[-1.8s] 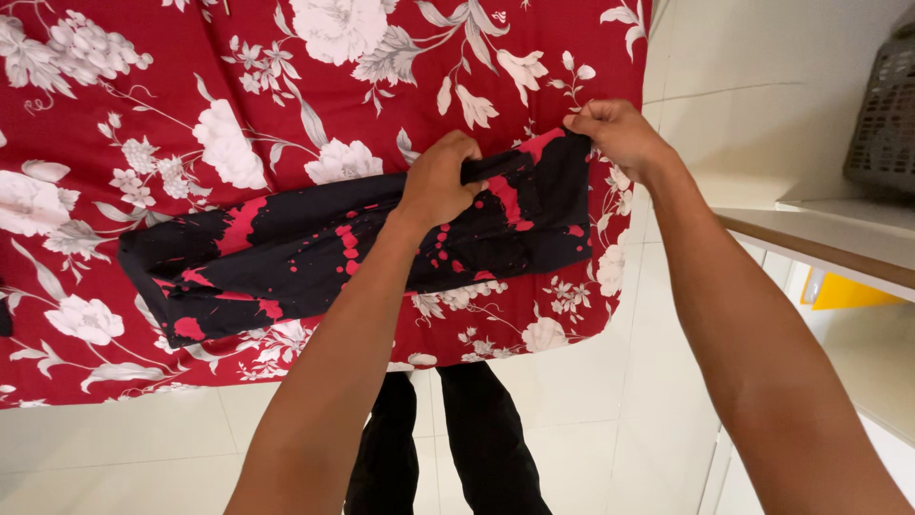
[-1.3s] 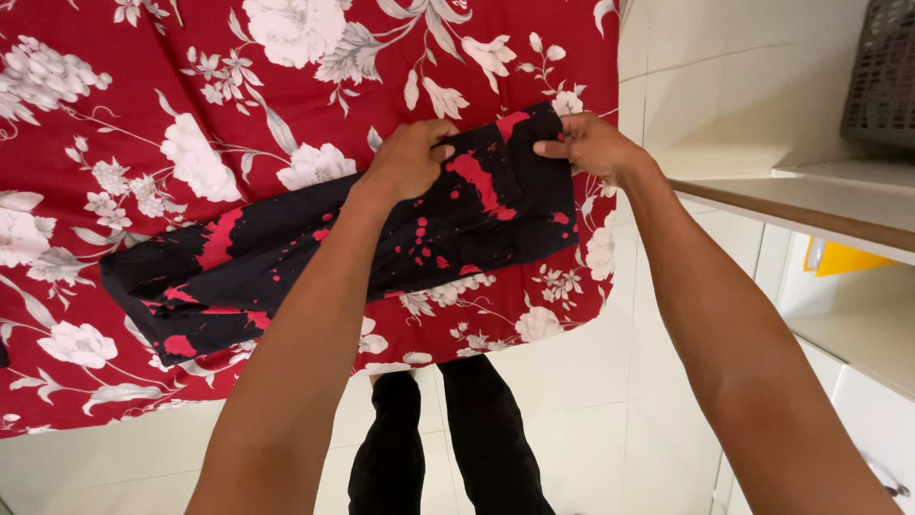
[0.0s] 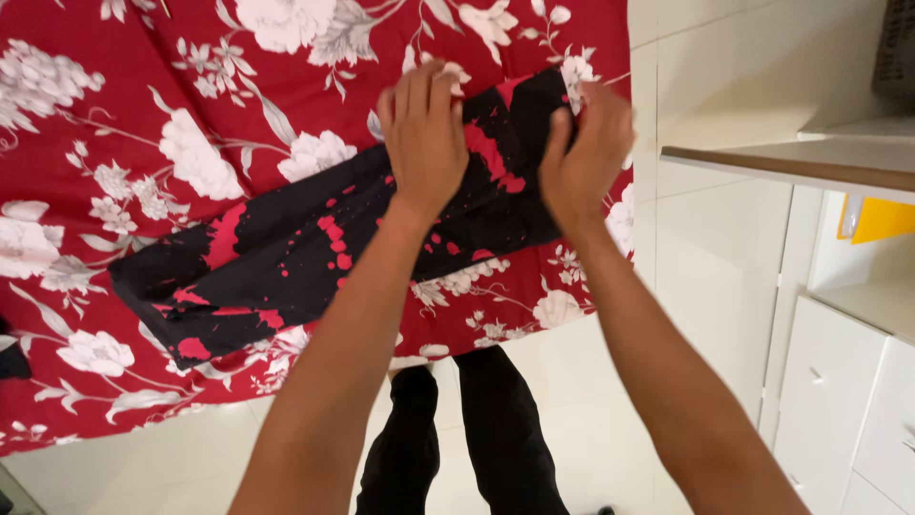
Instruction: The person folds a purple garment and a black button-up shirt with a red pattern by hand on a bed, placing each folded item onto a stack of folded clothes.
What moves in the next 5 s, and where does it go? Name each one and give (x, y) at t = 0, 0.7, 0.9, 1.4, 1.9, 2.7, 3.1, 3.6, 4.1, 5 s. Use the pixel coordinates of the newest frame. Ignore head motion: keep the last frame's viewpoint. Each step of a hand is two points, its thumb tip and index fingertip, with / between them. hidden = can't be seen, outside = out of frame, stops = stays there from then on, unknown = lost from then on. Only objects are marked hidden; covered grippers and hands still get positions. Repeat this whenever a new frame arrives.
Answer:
black shirt with red splatter pattern: (343, 233) (343, 232) (333, 246) (293, 261) (304, 261) (245, 285) (253, 273) (241, 279) (248, 280) (182, 303)
left hand: (460, 111)/(455, 76) (510, 226)/(484, 172) (456, 196)/(464, 162) (397, 194)/(416, 184) (425, 235)/(384, 189) (311, 257)/(320, 231) (273, 237)/(316, 220) (281, 275)/(257, 254) (311, 275)/(255, 237) (166, 308)/(204, 294)
right hand: (545, 121)/(564, 90) (532, 173)/(550, 148) (509, 201)/(520, 142) (421, 231)/(417, 191) (414, 229)/(400, 181) (332, 326)/(313, 268) (300, 300)/(295, 249) (281, 271)/(271, 229) (308, 276)/(284, 232) (179, 335)/(143, 303)

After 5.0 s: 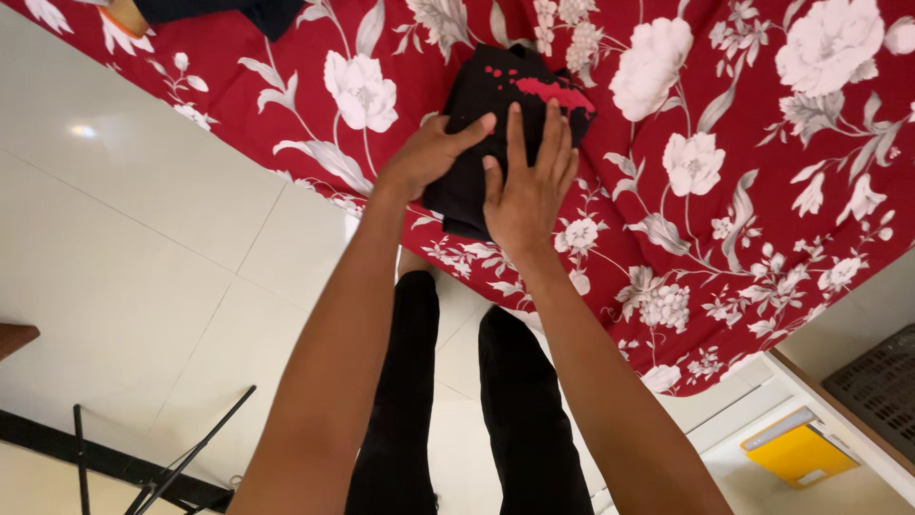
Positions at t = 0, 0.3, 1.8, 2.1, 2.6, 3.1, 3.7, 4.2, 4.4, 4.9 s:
black shirt with red splatter pattern: (508, 136) (516, 124) (523, 168) (516, 181) (781, 460) hidden hidden hidden hidden outside
left hand: (489, 125)/(483, 135) (508, 124)/(481, 119) (489, 160)/(449, 151) (501, 168)/(491, 150) (815, 470)/(774, 377) unknown
right hand: (487, 161)/(511, 110) (497, 160)/(524, 118) (542, 198)/(571, 169) (553, 204)/(586, 191) outside/(838, 420) unknown

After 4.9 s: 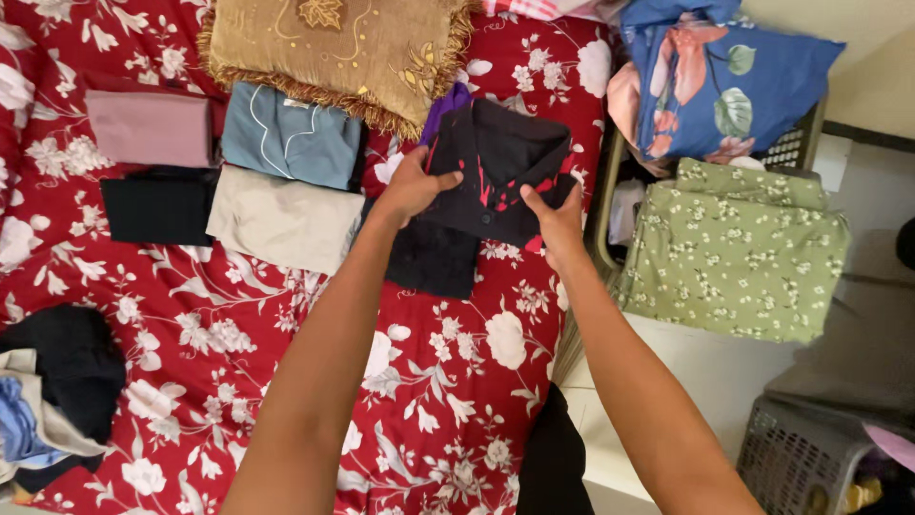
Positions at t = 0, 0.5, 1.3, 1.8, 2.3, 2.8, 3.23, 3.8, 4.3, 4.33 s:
black shirt with red splatter pattern: (499, 172) (489, 155) (484, 160) (461, 155) (468, 128) stops
left hand: (459, 178)/(451, 159) (454, 151)/(429, 123) (483, 176)/(476, 129) (461, 180)/(428, 129) (248, 438)/(274, 416) outside outside outside outside outside
right hand: (523, 191)/(552, 169) (511, 172)/(555, 148) (480, 169)/(487, 137) (483, 170)/(488, 132) (399, 344)/(375, 340) outside outside outside (88, 464)/(98, 452) (101, 441)/(111, 426)

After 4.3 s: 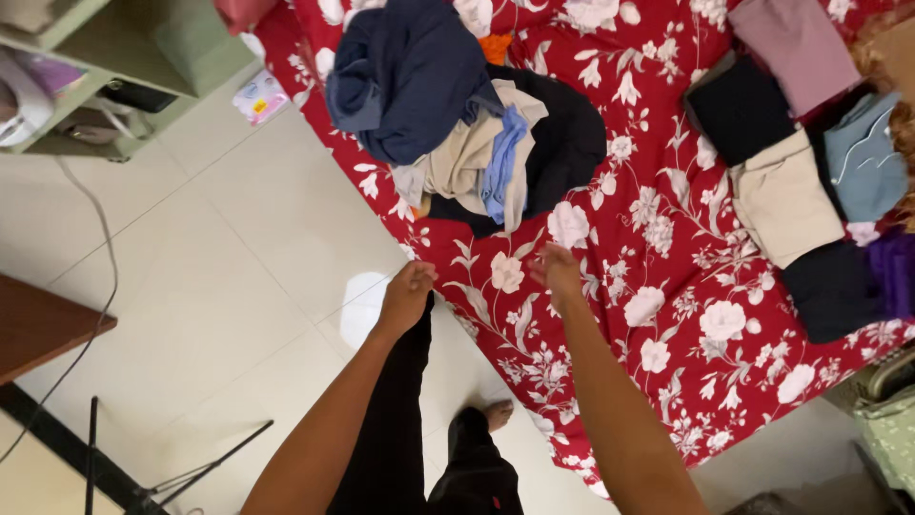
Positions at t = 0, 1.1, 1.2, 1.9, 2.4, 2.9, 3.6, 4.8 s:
black skirt with elastic waistband: (568, 140) (568, 140) (568, 140) (670, 112) (546, 496) outside outside outside
left hand: (428, 278)/(431, 273) (419, 340)/(425, 338) (403, 329)/(411, 328) (417, 292)/(429, 291) (410, 369)/(501, 354) outside outside outside
right hand: (547, 255)/(546, 245) (555, 181)/(568, 181) (549, 181)/(550, 184) (709, 142)/(714, 113) outside outside outside outside

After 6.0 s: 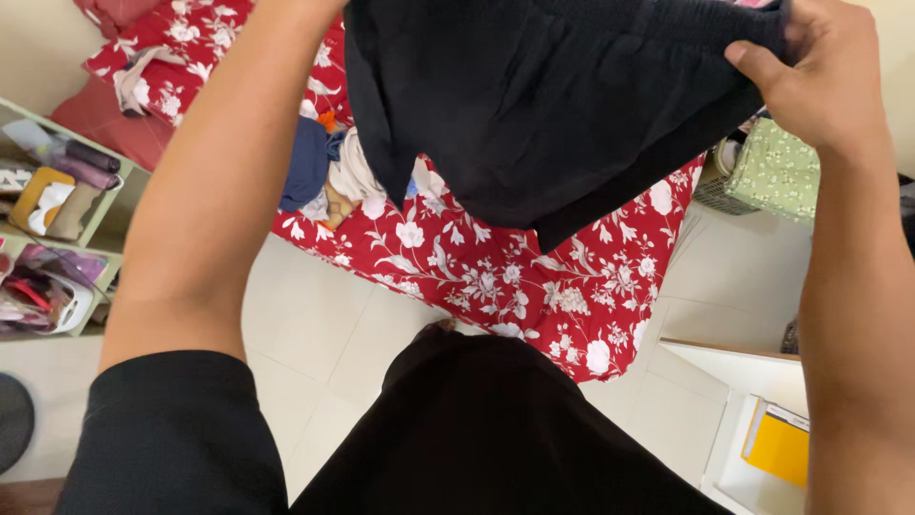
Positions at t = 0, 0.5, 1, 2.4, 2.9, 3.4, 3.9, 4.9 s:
black skirt with elastic waistband: (550, 100) (678, 126) (677, 154) (471, 227) (485, 261) (499, 257) (482, 205) (479, 221)
right hand: (727, 63)/(735, 52) (906, 95)/outside (654, 251)/(656, 226) (617, 246)/(623, 257) (642, 295)/(647, 290) (655, 267)/(658, 259) (596, 155)/(599, 146) (590, 205)/(599, 214)

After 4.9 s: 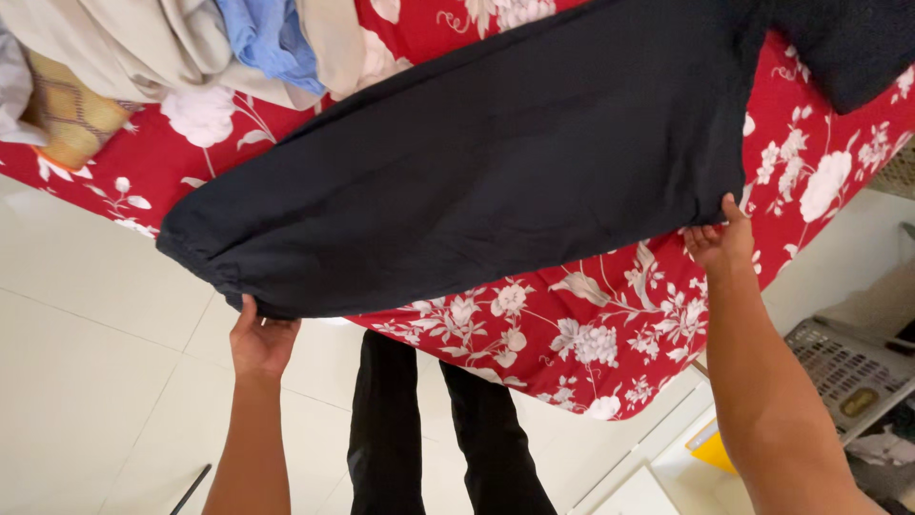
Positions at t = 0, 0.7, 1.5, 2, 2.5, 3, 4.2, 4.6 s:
black skirt with elastic waistband: (493, 172) (513, 190) (460, 139) (514, 237) (531, 231) (525, 197) (523, 197) (534, 218)
left hand: (244, 298)/(267, 285) (343, 278)/(304, 244) (203, 279)/(182, 312) (234, 329)/(226, 316) (229, 293)/(237, 284) (235, 223)/(256, 217) (308, 226)/(259, 169) (229, 254)/(211, 222)
right hand: (725, 198)/(721, 210) (418, 186)/(398, 134) (728, 203)/(734, 213) (773, 288)/(776, 274) (824, 261)/(843, 252) (804, 135)/(792, 130) (726, 192)/(768, 158) (448, 290)/(464, 245)

